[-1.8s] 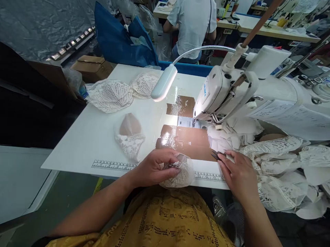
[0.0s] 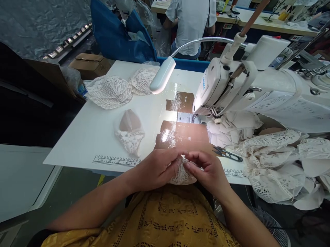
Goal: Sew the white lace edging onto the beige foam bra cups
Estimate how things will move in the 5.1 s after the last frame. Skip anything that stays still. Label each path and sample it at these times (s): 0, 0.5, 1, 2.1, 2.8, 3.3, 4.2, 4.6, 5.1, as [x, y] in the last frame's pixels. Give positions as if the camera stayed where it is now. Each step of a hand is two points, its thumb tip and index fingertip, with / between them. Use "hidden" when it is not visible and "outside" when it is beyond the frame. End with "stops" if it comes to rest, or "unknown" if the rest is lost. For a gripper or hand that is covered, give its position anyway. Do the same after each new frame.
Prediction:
lace-covered beige foam bra cup: [183, 174] [185, 172] [168, 137] [182, 137] [180, 117] [179, 116] [161, 124] stops
lace-covered beige foam bra cup: [130, 131] [130, 131] [130, 131] [130, 131] [130, 131] [130, 131] [120, 148] [180, 165] [182, 152]
left hand: [180, 163]/[190, 157] [186, 163]/[187, 166] [163, 122]/[161, 130] [192, 131]/[193, 129] [187, 123]/[192, 122] [187, 123]/[191, 116] [121, 156]/[124, 143] [171, 183]/[178, 170] [183, 157]/[184, 158]
right hand: [186, 164]/[186, 164] [190, 160]/[192, 166] [202, 145]/[199, 145] [198, 135]/[191, 134] [199, 130]/[190, 124] [199, 132]/[191, 125] [183, 148]/[177, 137] [182, 150]/[176, 145] [184, 154]/[187, 131]

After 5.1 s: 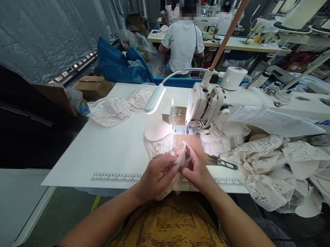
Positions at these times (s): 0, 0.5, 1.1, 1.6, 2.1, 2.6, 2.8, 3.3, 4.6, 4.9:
lace-covered beige foam bra cup: [158, 139] [158, 139] [158, 134] [126, 138] stops
lace-covered beige foam bra cup: [178, 163] [178, 164] [185, 175] [196, 159] [175, 176] [178, 180] [180, 178] [180, 174] [177, 177] [178, 178]
left hand: [178, 168]/[179, 169] [175, 158]/[175, 163] [177, 153]/[179, 148] [151, 169]/[153, 143] [165, 178]/[177, 165] [167, 179]/[171, 171] [167, 172]/[170, 167] [175, 191]/[180, 185] [178, 168]/[177, 172] [182, 161]/[177, 167]
right hand: [180, 165]/[182, 143] [201, 157]/[188, 148] [189, 162]/[188, 161] [186, 185]/[188, 187] [185, 170]/[186, 171] [185, 167]/[188, 162] [192, 163]/[187, 171] [190, 161]/[194, 169] [182, 164]/[185, 170] [183, 161]/[187, 165]

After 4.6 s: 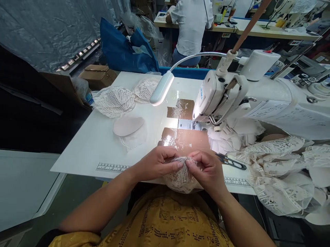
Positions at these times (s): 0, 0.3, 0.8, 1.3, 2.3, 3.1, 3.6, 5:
lace-covered beige foam bra cup: [182, 176] [183, 177] [171, 119] [177, 127] [180, 122] [184, 145] [182, 151] [179, 139]
left hand: [183, 165]/[182, 169] [187, 158]/[181, 164] [173, 124]/[171, 130] [195, 141]/[190, 145] [189, 129]/[194, 126] [178, 150]/[190, 154] [188, 142]/[193, 136] [184, 137]/[181, 141]
right hand: [187, 162]/[190, 167] [189, 158]/[192, 162] [207, 142]/[204, 144] [198, 142]/[193, 141] [201, 138]/[192, 133] [200, 141]/[193, 137] [199, 140]/[192, 136] [200, 144]/[191, 141]

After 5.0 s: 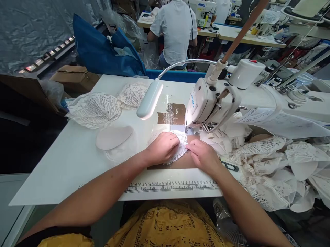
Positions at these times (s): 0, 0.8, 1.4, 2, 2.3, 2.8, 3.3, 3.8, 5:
lace-covered beige foam bra cup: [172, 147] [168, 142] [167, 141] [169, 140] [169, 132] [168, 128] [168, 129] [172, 143] [172, 146]
left hand: [178, 146]/[175, 150] [178, 153]/[186, 152] [180, 152]/[188, 147] [176, 150]/[186, 143] [174, 141]/[185, 135] [177, 137]/[186, 136] [176, 134]/[184, 132] [175, 138]/[172, 139] [181, 148]/[185, 139]
right hand: [194, 151]/[185, 148] [198, 159]/[187, 154] [197, 156]/[187, 153] [199, 155]/[188, 153] [195, 148]/[186, 145] [194, 144]/[185, 137] [194, 144]/[184, 135] [195, 142]/[187, 137] [193, 144]/[185, 141]

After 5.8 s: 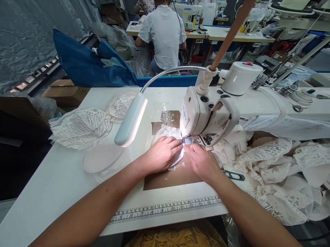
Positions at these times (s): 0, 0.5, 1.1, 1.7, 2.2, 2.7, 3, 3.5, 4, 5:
left hand: [179, 153]/[184, 147] [178, 150]/[183, 143] [176, 155]/[181, 154] [176, 156]/[182, 151] [177, 155]/[182, 151] [176, 157]/[183, 153] [178, 159]/[184, 154] [180, 156]/[184, 150] [180, 159]/[183, 156] [179, 154]/[183, 149]
right hand: [193, 154]/[184, 148] [191, 153]/[183, 146] [193, 154]/[184, 148] [190, 158]/[179, 155] [188, 158]/[179, 157] [191, 157]/[183, 156] [193, 160]/[184, 157] [192, 154]/[184, 147] [194, 157]/[184, 154] [193, 152]/[185, 146]

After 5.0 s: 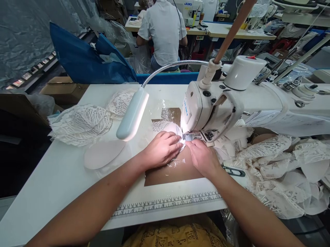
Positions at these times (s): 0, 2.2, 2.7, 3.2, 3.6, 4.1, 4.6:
lace-covered beige foam bra cup: [106, 156] hidden hidden [169, 185] [172, 168] [176, 168] [175, 169]
lace-covered beige foam bra cup: [168, 136] hidden [152, 127] stops
right hand: [193, 149]/[185, 143] [190, 151]/[187, 149] [192, 154]/[187, 150] [193, 153]/[185, 149] [187, 163]/[185, 166] [189, 156]/[186, 155] [189, 153]/[184, 147]

